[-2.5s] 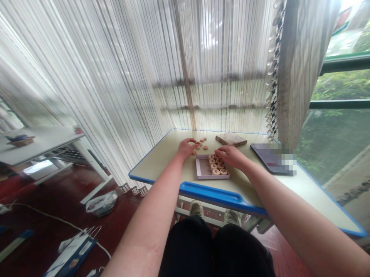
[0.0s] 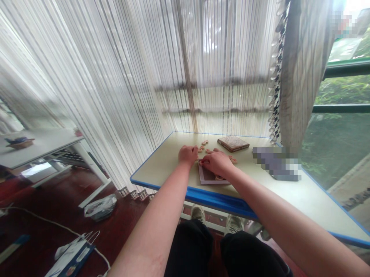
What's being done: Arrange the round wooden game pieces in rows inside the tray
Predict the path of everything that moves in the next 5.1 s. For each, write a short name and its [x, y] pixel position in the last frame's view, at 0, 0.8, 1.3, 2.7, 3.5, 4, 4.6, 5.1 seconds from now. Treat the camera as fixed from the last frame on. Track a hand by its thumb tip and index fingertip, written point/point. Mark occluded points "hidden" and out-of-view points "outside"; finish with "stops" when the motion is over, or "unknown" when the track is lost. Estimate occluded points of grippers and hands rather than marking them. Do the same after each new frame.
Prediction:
round wooden game piece: hidden [208, 151] [211, 152] [202, 164] stops
left hand: [197, 146]/[197, 152] [185, 140]/[190, 147] [184, 140]/[189, 144] [184, 140]/[190, 147] [184, 139]/[190, 147] [184, 140]/[190, 147] [183, 140]/[190, 146] [188, 149]/[189, 146]
right hand: [202, 163]/[203, 163] [210, 152]/[208, 150] [212, 153]/[212, 151] [204, 169]/[203, 165] [204, 169]/[203, 167] [204, 168]/[203, 166] [204, 168]/[203, 167] [205, 156]/[203, 153]

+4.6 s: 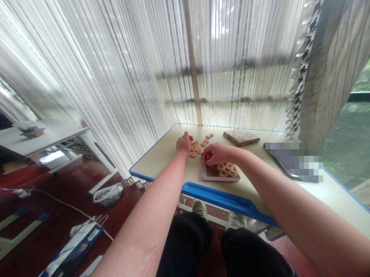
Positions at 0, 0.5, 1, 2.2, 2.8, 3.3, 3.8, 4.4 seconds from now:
round wooden game piece: hidden hidden hidden [197, 145] [198, 144] [205, 141] [206, 154] [204, 156]
left hand: [185, 131]/[193, 139] [191, 142]/[192, 139] [192, 143]/[192, 141] [200, 143]/[198, 144] [200, 145]/[199, 142] [204, 141]/[199, 133] [186, 137]/[185, 135] [186, 138]/[186, 137]
right hand: [207, 163]/[206, 162] [209, 150]/[207, 147] [211, 149]/[210, 146] [211, 146]/[211, 144] [211, 147]/[211, 145] [206, 144]/[204, 139] [208, 155]/[207, 152] [206, 158]/[206, 155]

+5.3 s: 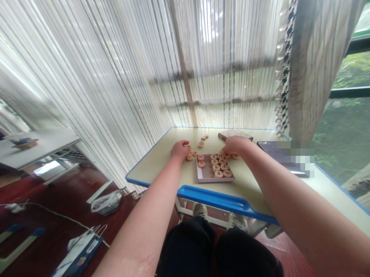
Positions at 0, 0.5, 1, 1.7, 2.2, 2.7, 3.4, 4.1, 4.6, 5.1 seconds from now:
round wooden game piece: hidden hidden hidden [193, 142] [199, 142] [198, 141] [206, 153] [201, 163] stops

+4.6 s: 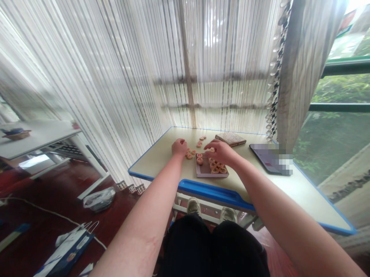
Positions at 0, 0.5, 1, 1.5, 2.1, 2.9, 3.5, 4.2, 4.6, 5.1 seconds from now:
round wooden game piece: hidden [221, 151] [223, 151] [224, 151] [213, 152] [201, 167] stops

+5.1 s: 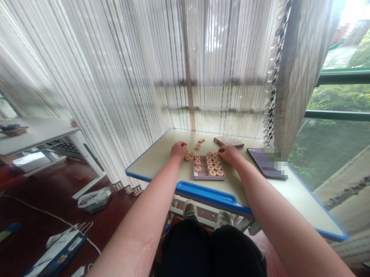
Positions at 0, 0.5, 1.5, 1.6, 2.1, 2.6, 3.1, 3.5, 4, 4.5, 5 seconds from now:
round wooden game piece: [220, 154] [220, 154] [221, 154] [221, 153] [214, 148] [199, 166] stops
round wooden game piece: hidden hidden hidden hidden hidden hidden hidden hidden [194, 151] [194, 149] [197, 145]
left hand: [185, 146]/[188, 146] [191, 151]/[192, 151] [185, 151]/[189, 149] [185, 151]/[189, 149] [184, 146]/[188, 146] [185, 146]/[189, 147] [185, 147]/[189, 148] [186, 146]/[190, 147] [196, 149]/[197, 150] [196, 150]/[194, 148] [197, 145]/[194, 141]
right hand: [219, 153]/[220, 152] [220, 153]/[222, 152] [220, 154]/[219, 150] [221, 155]/[219, 152] [215, 150]/[213, 146] [201, 168]/[196, 164] [201, 169]/[195, 167] [201, 169]/[196, 164] [208, 152]/[206, 148] [209, 150]/[208, 147] [205, 152]/[203, 148]

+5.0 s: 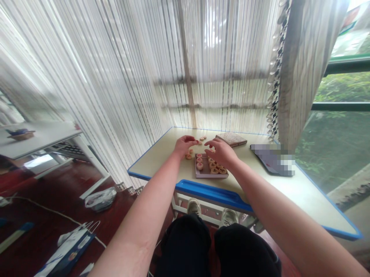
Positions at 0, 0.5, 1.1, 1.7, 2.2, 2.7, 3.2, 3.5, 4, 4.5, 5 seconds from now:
round wooden game piece: [198, 142] [203, 142] [202, 170] [202, 170] [202, 170] [201, 170] [202, 170] [201, 170] [203, 171] [200, 171] [200, 171]
left hand: [198, 142]/[194, 139] [201, 143]/[201, 140] [187, 140]/[187, 139] [188, 141]/[188, 140] [189, 142]/[190, 142] [186, 143]/[188, 143] [181, 146]/[184, 142] [181, 146]/[184, 142] [182, 145]/[184, 143] [182, 145]/[185, 143] [185, 145]/[187, 144]
right hand: [206, 150]/[204, 145] [206, 147]/[202, 142] [206, 173]/[204, 169] [205, 172]/[206, 174] [206, 172]/[207, 172] [202, 169]/[208, 170] [204, 172]/[206, 171] [203, 172]/[206, 169] [203, 172]/[207, 172] [200, 172]/[207, 172] [205, 156]/[208, 155]

